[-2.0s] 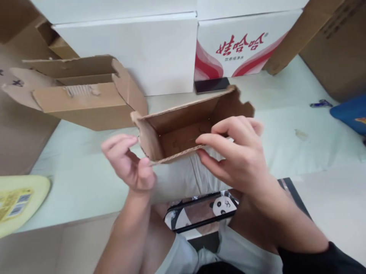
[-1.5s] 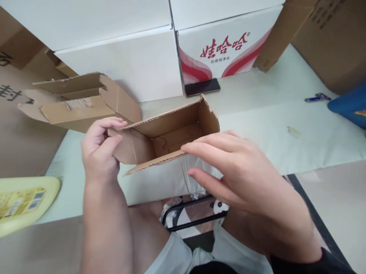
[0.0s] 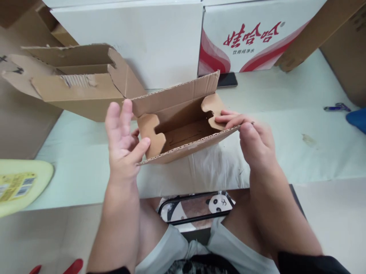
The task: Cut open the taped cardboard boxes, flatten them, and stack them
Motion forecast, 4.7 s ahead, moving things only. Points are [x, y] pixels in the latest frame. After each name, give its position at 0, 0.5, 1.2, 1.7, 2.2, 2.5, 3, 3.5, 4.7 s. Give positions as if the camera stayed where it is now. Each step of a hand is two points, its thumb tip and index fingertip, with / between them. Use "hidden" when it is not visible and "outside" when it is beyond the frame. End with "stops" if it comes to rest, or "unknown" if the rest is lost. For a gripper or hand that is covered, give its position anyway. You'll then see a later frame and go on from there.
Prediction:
brown cardboard box with clear tape: [183, 126] [186, 129] [184, 122] [191, 131] [185, 135] [188, 137] [188, 136] [189, 136] [192, 136]
silver utility knife: hidden hidden hidden hidden hidden hidden hidden [295, 70] [223, 119]
left hand: [152, 146]/[112, 107] [147, 140]/[151, 127] [160, 152]/[150, 124] [136, 121]/[155, 133] [146, 134]/[144, 143] [140, 141]/[144, 132] [156, 143]/[161, 132] stops
right hand: [238, 123]/[222, 131] [217, 127]/[224, 98] [245, 113]/[230, 101] [243, 124]/[231, 103] [230, 122]/[219, 108] [248, 110]/[238, 107] [229, 120]/[225, 126] [297, 97]/[286, 105] [244, 116]/[244, 104]

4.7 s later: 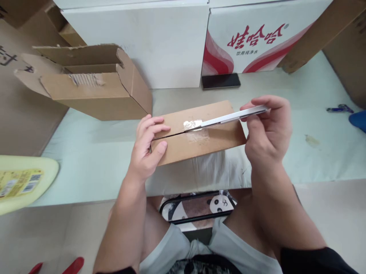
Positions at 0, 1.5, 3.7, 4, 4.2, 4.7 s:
silver utility knife: [229, 118] [228, 119] hidden [306, 119] hidden hidden
left hand: [164, 142]/[169, 131] [165, 142]/[169, 132] [168, 142]/[172, 131] [173, 151]/[167, 134] [179, 165]/[165, 137] [152, 160]/[173, 145]

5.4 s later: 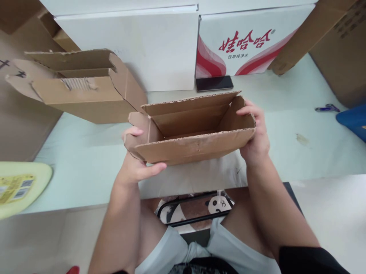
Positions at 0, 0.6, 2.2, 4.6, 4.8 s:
brown cardboard box with clear tape: [192, 129] [162, 98] [174, 105] outside [305, 18]
left hand: [166, 167]/[142, 135] [105, 125]/[116, 115] [115, 124]/[131, 117] [132, 132]/[135, 132] [136, 130]/[139, 131]
right hand: [258, 124]/[235, 116] [218, 135]/[227, 107] unknown

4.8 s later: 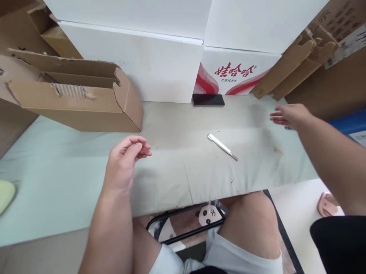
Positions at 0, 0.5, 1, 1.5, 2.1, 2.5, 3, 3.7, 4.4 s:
brown cardboard box with torn flap: [77, 95] [77, 95] [74, 103] [166, 160] [176, 153] [178, 149] [179, 143] [174, 141] [189, 127]
left hand: [142, 142]/[144, 143] [130, 147]/[132, 147] [89, 153]/[94, 154] [69, 159]/[93, 141] [131, 150]/[130, 140] [153, 156]/[116, 129] [152, 156]/[130, 126] [161, 168]/[149, 136] [164, 147]/[171, 155]
right hand: [273, 108]/[277, 109] [184, 124]/[179, 122] [108, 109]/[110, 102] [207, 183]/[209, 190] [204, 180]/[205, 149] [213, 153]/[224, 130] [211, 150]/[223, 122] [217, 134]/[209, 127] [218, 164]/[205, 136]

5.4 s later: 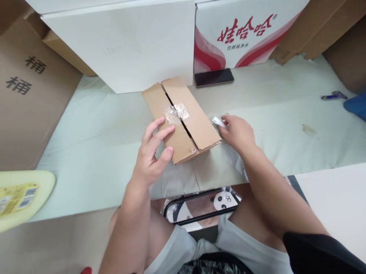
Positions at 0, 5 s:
brown cardboard box with torn flap: [182, 122] [206, 176]
left hand: [172, 149]/[174, 128] [143, 145]/[142, 139]
right hand: [223, 126]/[220, 122] [245, 125]/[226, 104]

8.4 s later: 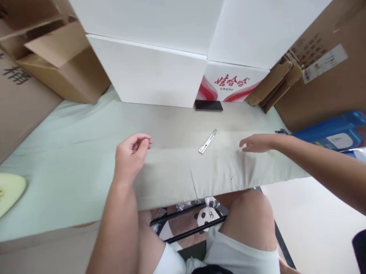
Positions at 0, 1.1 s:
small open brown carton: [69, 65] [96, 67]
left hand: [147, 140]/[149, 140] [56, 159]/[60, 161]
right hand: [242, 148]/[240, 147] [87, 96]/[88, 95]

